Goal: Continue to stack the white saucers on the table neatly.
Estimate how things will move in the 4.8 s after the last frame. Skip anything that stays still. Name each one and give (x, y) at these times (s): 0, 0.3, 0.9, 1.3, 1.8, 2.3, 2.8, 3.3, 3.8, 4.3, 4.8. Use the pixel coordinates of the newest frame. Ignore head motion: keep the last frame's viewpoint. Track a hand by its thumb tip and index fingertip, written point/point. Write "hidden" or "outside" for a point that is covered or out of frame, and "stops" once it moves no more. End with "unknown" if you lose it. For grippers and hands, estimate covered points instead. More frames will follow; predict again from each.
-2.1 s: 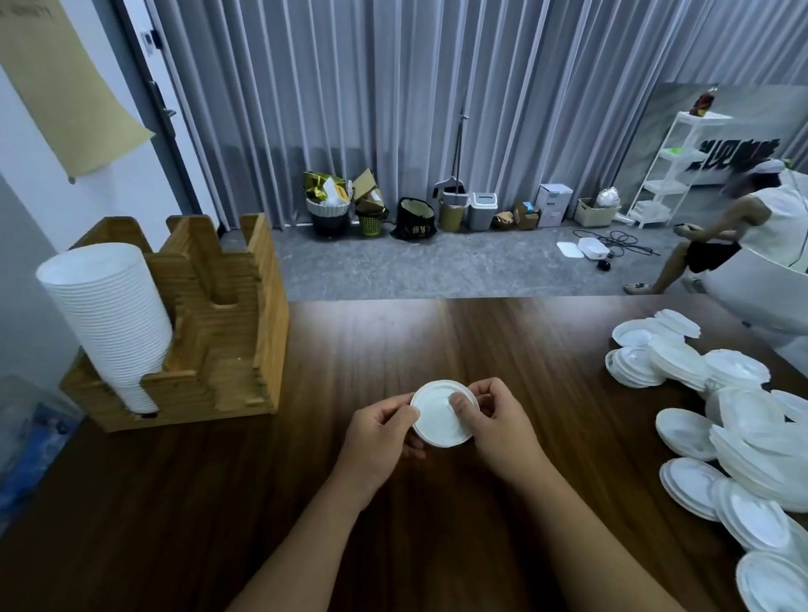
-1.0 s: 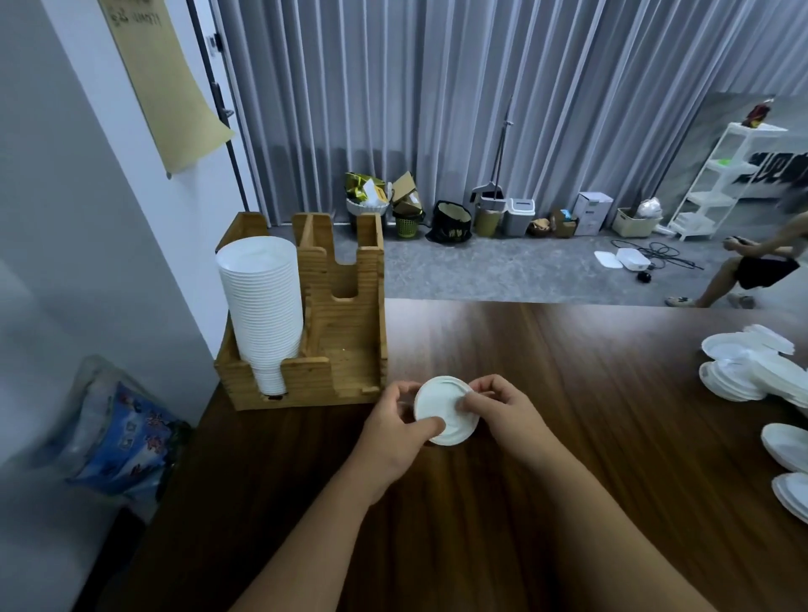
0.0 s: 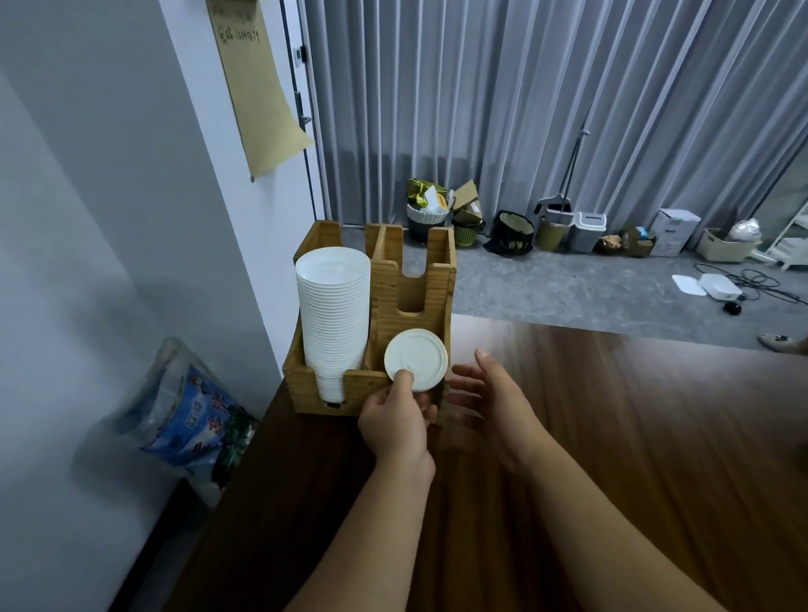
stack of white saucers: outside outside outside outside outside outside (780, 450) (774, 450) (741, 445) (682, 433) (715, 458)
white saucer: hidden hidden hidden hidden hidden hidden (793, 458) (759, 509) (759, 509) (767, 494) (787, 476)
left hand: (408, 372)/(407, 378) (409, 374)/(420, 389) (414, 417)/(420, 408) (525, 426)/(535, 431) (705, 430)/(707, 436) (718, 432)/(723, 440) (718, 427)/(717, 432) (707, 430)/(717, 431) (736, 443)/(719, 434) (673, 433)/(668, 413) (717, 437)/(715, 424)
right hand: (476, 353)/(448, 372) (477, 355)/(449, 378) (494, 368)/(465, 389) (636, 411)/(605, 424) outside outside (768, 454)/outside outside/(800, 447) (779, 446)/(777, 433) (766, 481)/(785, 446) (772, 451)/(796, 429)

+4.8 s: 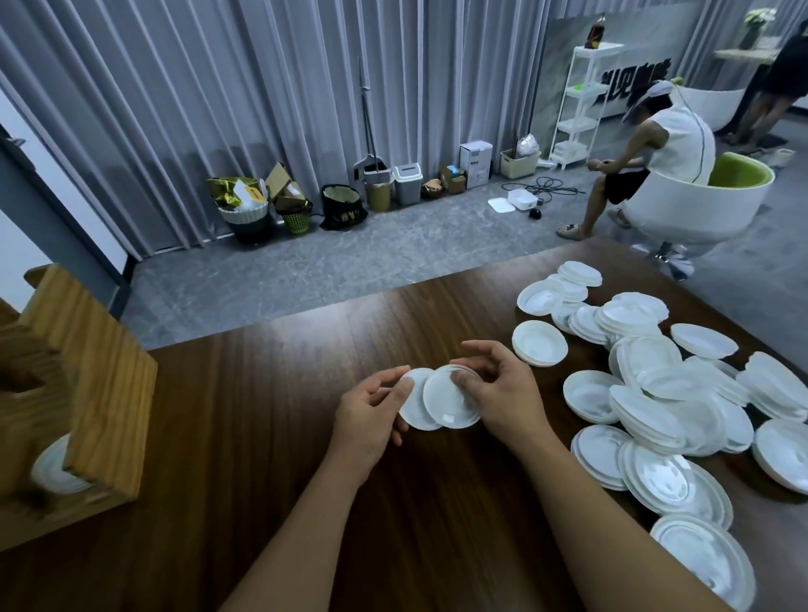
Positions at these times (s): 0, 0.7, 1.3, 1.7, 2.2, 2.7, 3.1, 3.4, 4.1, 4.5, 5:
stack of white saucers: (418, 399) (427, 398) (410, 387) (408, 383) (424, 389) (406, 382) (404, 378) (395, 374) (421, 378) (415, 380) (417, 384)
white saucer: (453, 396) (426, 397) hidden hidden hidden hidden hidden hidden hidden hidden hidden
white saucer: (539, 342) (539, 342) (512, 344) (464, 358) (426, 386) hidden hidden hidden hidden hidden hidden
white saucer: hidden hidden hidden (504, 349) (504, 349) (504, 349) (448, 378) (430, 387) (422, 374) hidden hidden
left hand: (409, 381)/(408, 368) (417, 396)/(411, 375) (404, 386)/(394, 368) (399, 384)/(391, 369) (413, 382)/(407, 368) (397, 387)/(390, 368) (394, 384)/(385, 367) (387, 381)/(377, 363) (397, 369)/(391, 355) (403, 383)/(397, 358) (404, 382)/(398, 363)
right hand: (454, 372)/(461, 346) (438, 390)/(436, 378) (502, 360)/(507, 365) (477, 369)/(495, 363) (441, 377)/(451, 378) (452, 360)/(468, 353) (461, 365)/(453, 360) (451, 374)/(463, 360) (438, 369)/(447, 373) (427, 375)/(438, 360) (429, 366)/(433, 367)

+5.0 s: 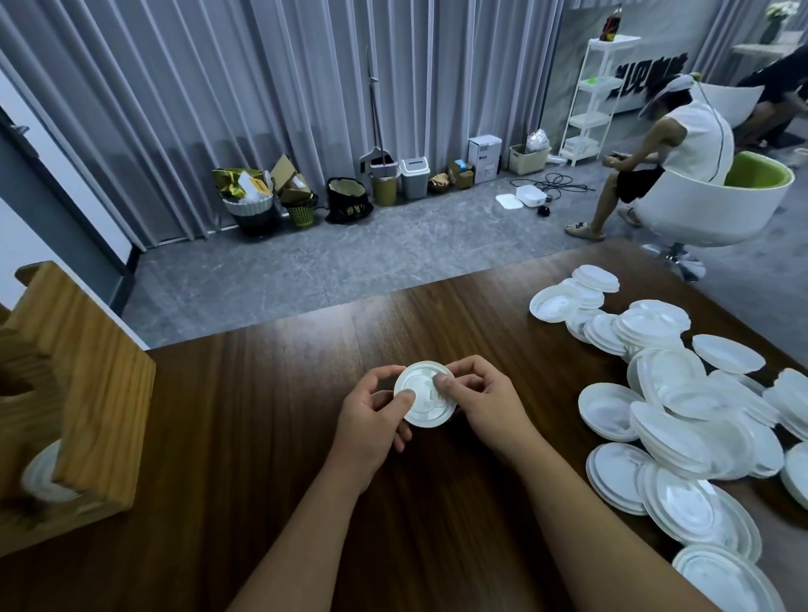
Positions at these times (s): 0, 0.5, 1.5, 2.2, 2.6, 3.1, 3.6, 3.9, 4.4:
stack of white saucers: (425, 394) (423, 396) (421, 389) (407, 378) (372, 386) (352, 431) (290, 465) (213, 506) (106, 499)
white saucer: (553, 303) (553, 303) (553, 303) (493, 340) (471, 369) (368, 429) (273, 478) hidden hidden
left hand: (412, 392)/(406, 371) (405, 389)/(408, 369) (408, 388)/(405, 373) (394, 380)/(391, 368) (358, 388)/(344, 367) (338, 416)/(337, 395) (279, 457)/(270, 427) (223, 479)/(226, 432) (114, 493)/(103, 470)
right hand: (438, 375)/(442, 376) (438, 373)/(447, 383) (502, 338)/(522, 312) (477, 367)/(482, 363) (478, 362)/(503, 342) (389, 405)/(399, 404) (315, 437)/(319, 422) (250, 479)/(245, 442) (173, 460)/(185, 444)

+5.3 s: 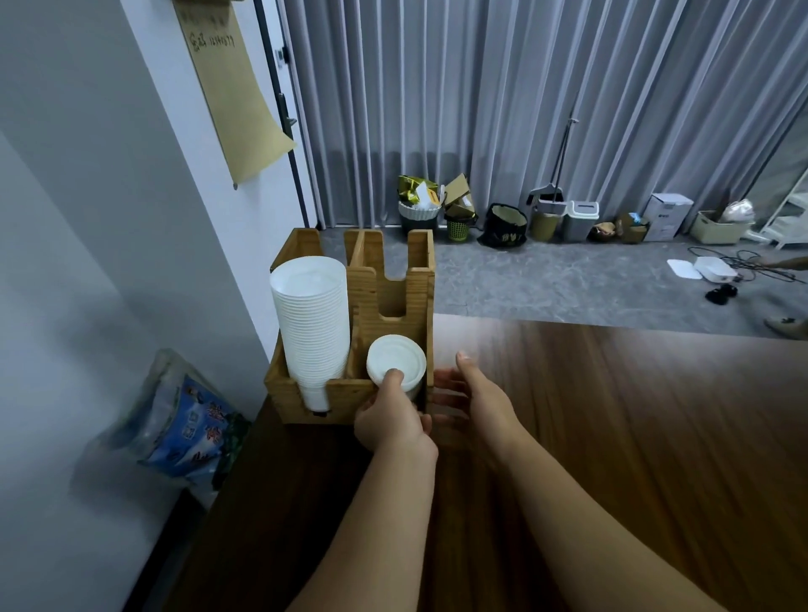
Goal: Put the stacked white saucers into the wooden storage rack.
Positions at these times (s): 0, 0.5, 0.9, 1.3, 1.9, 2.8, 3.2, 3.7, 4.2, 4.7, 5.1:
stack of white saucers: outside outside outside outside outside outside outside outside outside (795, 527) (779, 522)
left hand: (399, 366)/(391, 386) (400, 388)/(400, 371) (396, 399)/(399, 372) (422, 383)/(423, 355) (663, 407)/(672, 394) outside outside outside outside outside (800, 527)/(789, 500)
right hand: (459, 354)/(431, 376) (461, 355)/(433, 378) (464, 355)/(434, 376) (519, 363)/(487, 382) (742, 421)/(713, 427) outside outside outside outside outside outside

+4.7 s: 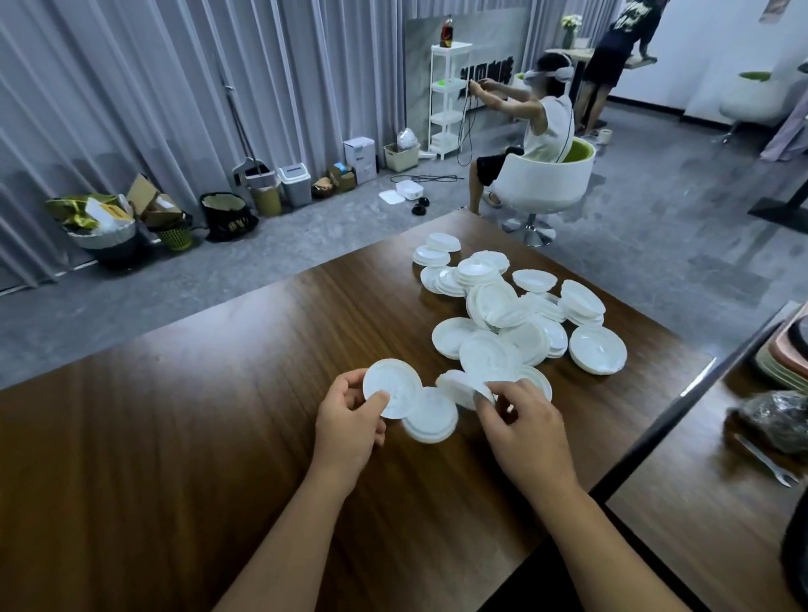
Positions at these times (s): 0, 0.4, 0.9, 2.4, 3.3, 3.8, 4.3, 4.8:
stack of white saucers: (391, 389) (382, 392) (343, 392) (331, 382) (318, 379) (350, 395) (347, 396) (376, 384)
white saucer: (465, 389) (438, 377) (388, 382) (326, 381) hidden hidden hidden hidden
white saucer: (429, 415) (429, 415) (429, 415) (429, 415) (377, 379) (356, 384) hidden hidden
left hand: (382, 389)/(371, 374) (372, 395)/(360, 380) (329, 391)/(324, 381) (317, 385)/(314, 382) (306, 383)/(288, 371) (338, 382)/(329, 369) (337, 386)/(330, 372) (364, 381)/(354, 373)
right hand: (478, 395)/(477, 392) (446, 383)/(447, 394) (395, 369)/(380, 349) (345, 390)/(351, 364) (377, 382)/(375, 380) (361, 403)/(367, 379) (355, 384)/(356, 371) (457, 385)/(469, 374)

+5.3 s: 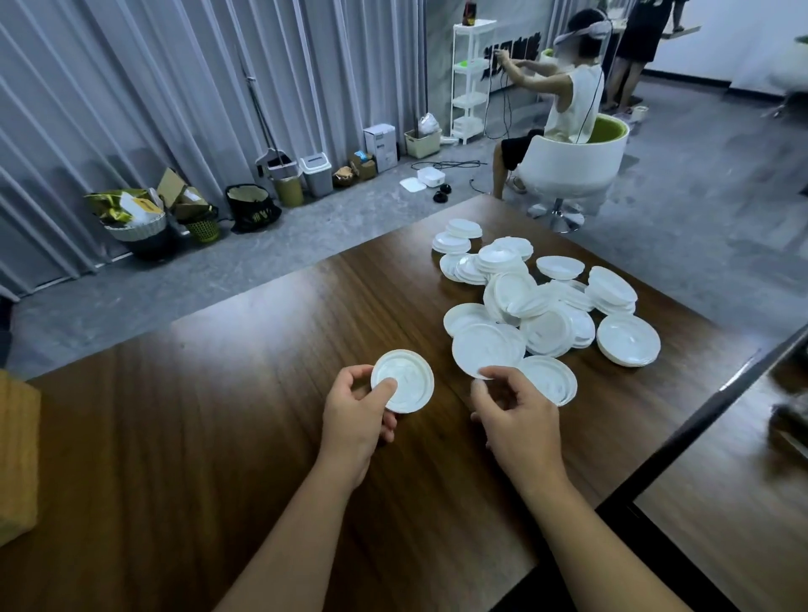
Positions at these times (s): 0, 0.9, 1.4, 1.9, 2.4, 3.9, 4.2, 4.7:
stack of white saucers: (403, 381) (413, 384) (414, 391) (365, 374) (381, 382) outside outside outside
white saucer: (485, 350) (413, 381) (414, 391) hidden hidden hidden hidden hidden
white saucer: (511, 343) (511, 343) (511, 343) (456, 374) (349, 397) hidden hidden hidden
left hand: (390, 380)/(378, 371) (401, 385)/(389, 368) (403, 382)/(398, 372) (351, 375)/(341, 368) (369, 382)/(356, 364) outside outside outside
right hand: (477, 381)/(477, 377) (428, 378)/(440, 367) (429, 374)/(433, 383) (444, 385)/(452, 396) (385, 402)/(397, 401) (19, 493)/(37, 480) outside outside

